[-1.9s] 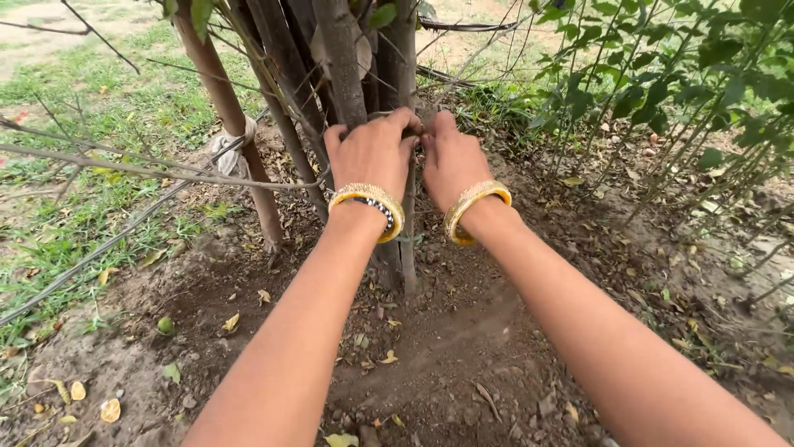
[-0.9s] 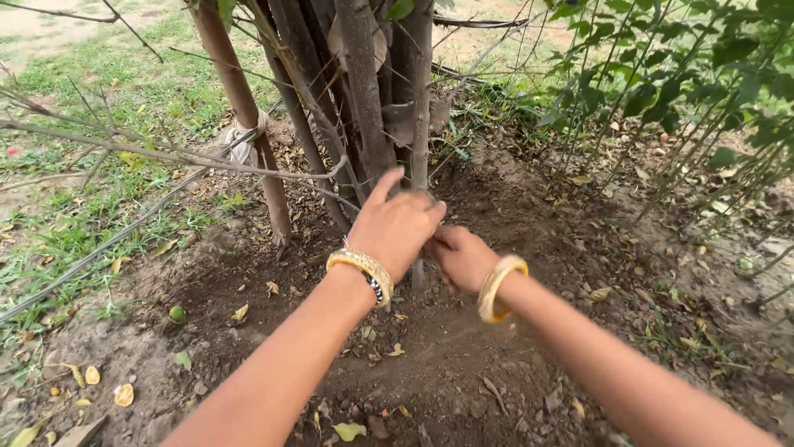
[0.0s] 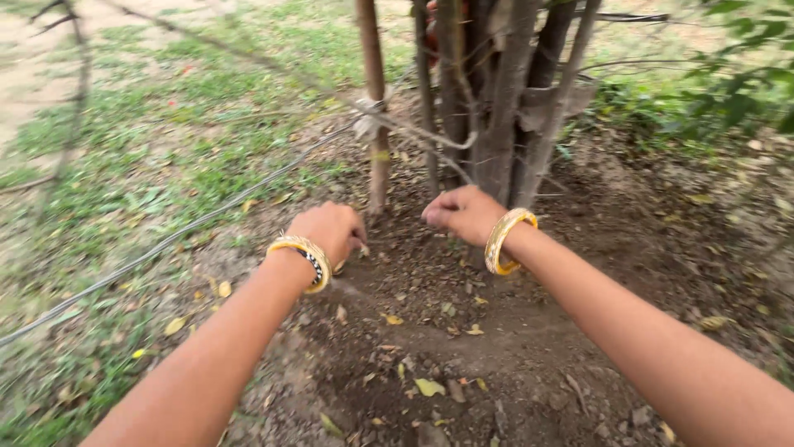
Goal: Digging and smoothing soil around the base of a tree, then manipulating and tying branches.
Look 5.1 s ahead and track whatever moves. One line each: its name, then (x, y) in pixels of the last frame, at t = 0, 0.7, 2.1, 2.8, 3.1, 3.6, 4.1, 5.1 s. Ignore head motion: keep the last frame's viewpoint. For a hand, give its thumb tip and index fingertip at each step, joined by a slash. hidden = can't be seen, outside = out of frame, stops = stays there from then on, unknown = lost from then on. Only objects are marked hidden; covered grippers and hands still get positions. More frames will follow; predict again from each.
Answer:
green-handled sickle: hidden hidden outside outside outside (719, 178) (690, 142) (666, 153)
left hand: (354, 245)/(359, 243) (226, 230)/(230, 232) (706, 275)/(707, 267) (746, 343)/(749, 336) (717, 288)/(723, 284) (584, 150)/(604, 106) (549, 178)/(581, 145) (541, 196)/(545, 196)
right hand: (429, 218)/(425, 219) (288, 228)/(288, 229) (685, 340)/(685, 328) outside (747, 400)/(769, 379) (740, 111)/(771, 101) (777, 41)/(768, 46) outside/(728, 101)

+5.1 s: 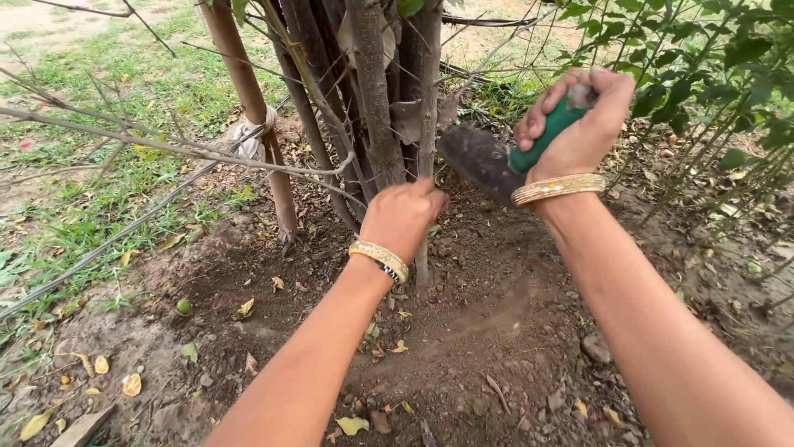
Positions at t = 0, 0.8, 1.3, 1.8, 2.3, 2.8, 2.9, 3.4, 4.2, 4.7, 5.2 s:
green-handled sickle: (516, 159) (461, 162) (449, 132) (448, 130) (441, 138) (435, 134) (444, 135) (449, 122) (429, 187) (427, 153) (431, 163)
left hand: (428, 208)/(432, 207) (424, 215)/(420, 211) (423, 219)/(423, 214) (422, 218)/(423, 213) (420, 218)/(421, 213) (431, 219)/(427, 219) (447, 209)/(438, 206) (433, 201)/(430, 212) (425, 248)/(423, 258) (428, 257)/(415, 259) (405, 237)/(389, 237)
right hand: (608, 69)/(562, 102) (515, 78)/(481, 115) (468, 54)/(455, 106) (466, 53)/(459, 103) (472, 60)/(453, 101) (451, 58)/(442, 97) (458, 56)/(450, 98) (467, 45)/(462, 96) (435, 117)/(430, 148) (438, 85)/(431, 112) (443, 106)/(440, 140)

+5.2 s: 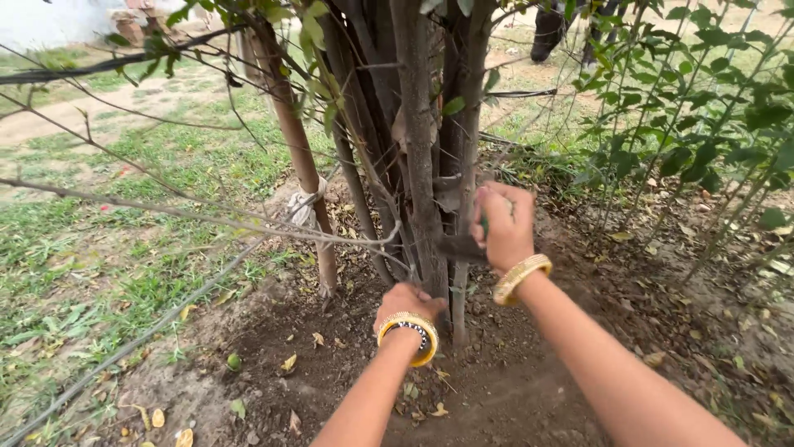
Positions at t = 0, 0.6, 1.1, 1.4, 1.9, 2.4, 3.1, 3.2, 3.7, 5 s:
green-handled sickle: (474, 243) (500, 242) (527, 233) (495, 242) (471, 248) (488, 242) (491, 222) (479, 263) (508, 234) (480, 266)
left hand: (443, 305)/(428, 304) (457, 286)/(460, 303) (485, 263)/(496, 262) (483, 273)/(498, 278) (480, 279)/(493, 284) (480, 281)/(493, 285) (474, 282)/(486, 291) (479, 298)/(491, 306) (495, 329)/(472, 329) (462, 296)/(469, 311)
right hand: (482, 190)/(480, 219) (506, 189)/(505, 221) (529, 187)/(531, 218) (498, 203)/(505, 234) (470, 227)/(484, 242) (491, 205)/(498, 231) (496, 195)/(507, 221) (477, 231)/(488, 251) (512, 192)/(521, 222) (486, 222)/(488, 248)

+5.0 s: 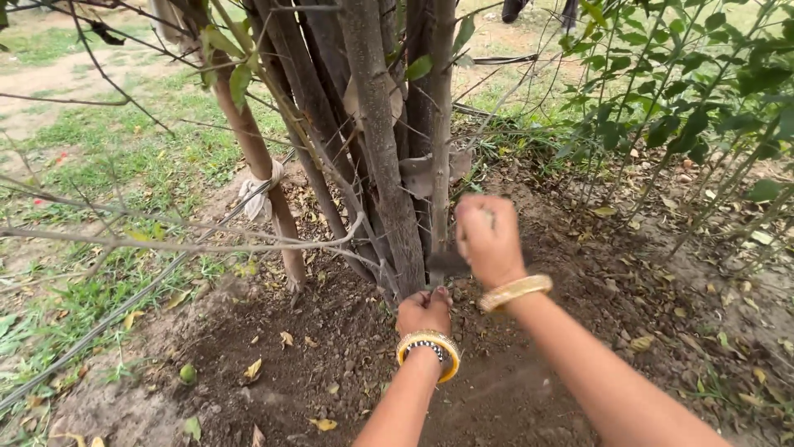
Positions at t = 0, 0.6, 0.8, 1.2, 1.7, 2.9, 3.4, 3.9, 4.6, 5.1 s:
green-handled sickle: (457, 261) (460, 238) (496, 287) (482, 256) (487, 270) (578, 238) (613, 219) (640, 177) (578, 57) (549, 37)
left hand: (440, 289)/(447, 305) (436, 293)/(441, 303) (435, 317)/(443, 324) (432, 342)/(422, 338) (449, 272)/(439, 268) (475, 199)/(482, 126) (499, 161)/(515, 141) (486, 138)/(485, 132) (473, 184)/(480, 171) (464, 206)/(467, 198)
right hand: (463, 208)/(466, 239) (477, 197)/(473, 233) (445, 259)/(449, 277) (482, 210)/(484, 242) (494, 211)/(492, 233) (523, 199)/(532, 209) (664, 115)/(596, 159) (738, 70)/(660, 144) outside/(594, 18) outside/(557, 21)

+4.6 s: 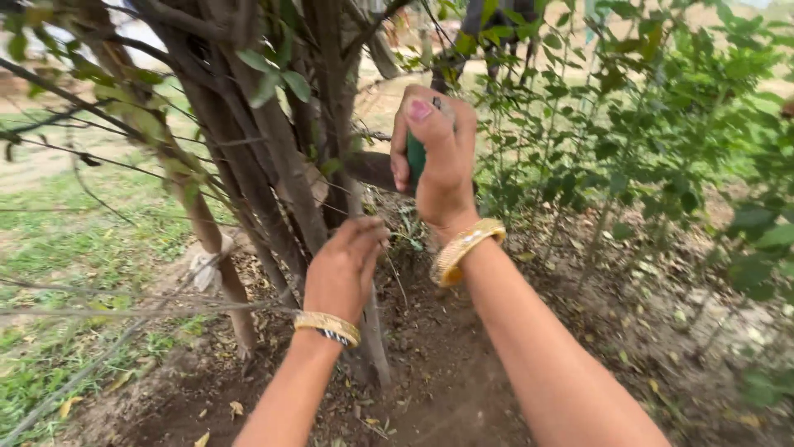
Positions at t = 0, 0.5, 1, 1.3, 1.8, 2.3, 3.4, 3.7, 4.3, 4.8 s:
green-handled sickle: (402, 171) (386, 161) (357, 186) (357, 209) (374, 220) (385, 234) (375, 196) (372, 196) (375, 210) (385, 241)
left hand: (380, 244)/(384, 234) (376, 261)/(379, 254) (347, 287)/(359, 279) (352, 302)/(367, 294) (353, 315)/(370, 305) (338, 332)/(369, 317) (345, 276)/(348, 280) (346, 275)/(347, 282) (349, 343)/(348, 342) (346, 294)/(345, 284)
right hand: (422, 99)/(411, 149) (403, 92)/(394, 149) (364, 133)/(364, 171) (362, 147)/(364, 196) (383, 167)/(384, 207) (398, 182)/(395, 214) (345, 167)/(351, 204) (336, 159)/(345, 199) (348, 182)/(348, 208) (377, 200)/(379, 232)

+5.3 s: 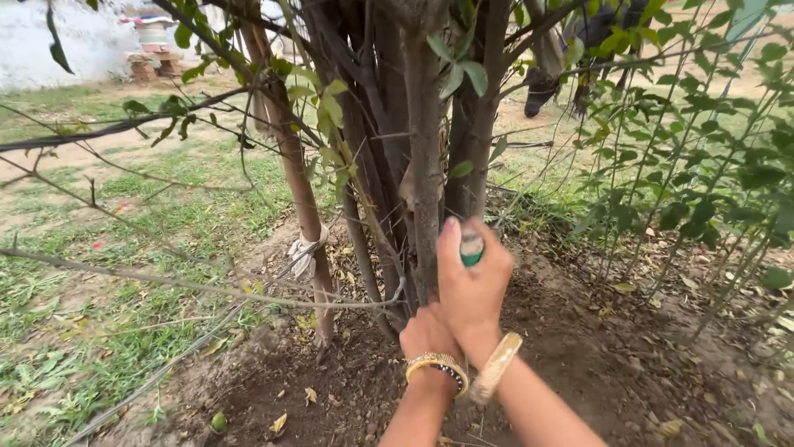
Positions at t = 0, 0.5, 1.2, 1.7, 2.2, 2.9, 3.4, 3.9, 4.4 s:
green-handled sickle: (470, 261) (468, 281) (513, 323) (597, 301) (615, 296) (499, 315) (531, 290) (527, 296) (518, 298)
left hand: (452, 317)/(440, 320) (431, 346)/(425, 341) (486, 341)/(467, 336) (524, 333)/(522, 274) (525, 324)/(514, 315) (480, 362)/(486, 351) (490, 323)/(488, 326) (493, 332)/(496, 321) (489, 335)/(491, 327)
right hand: (450, 225)/(445, 247) (444, 245)/(445, 264) (490, 290)/(494, 316) (603, 255)/(601, 282) (628, 243)/(623, 270) (484, 284)/(496, 304) (530, 249)/(535, 273) (554, 208)/(544, 233) (533, 211)/(524, 237)

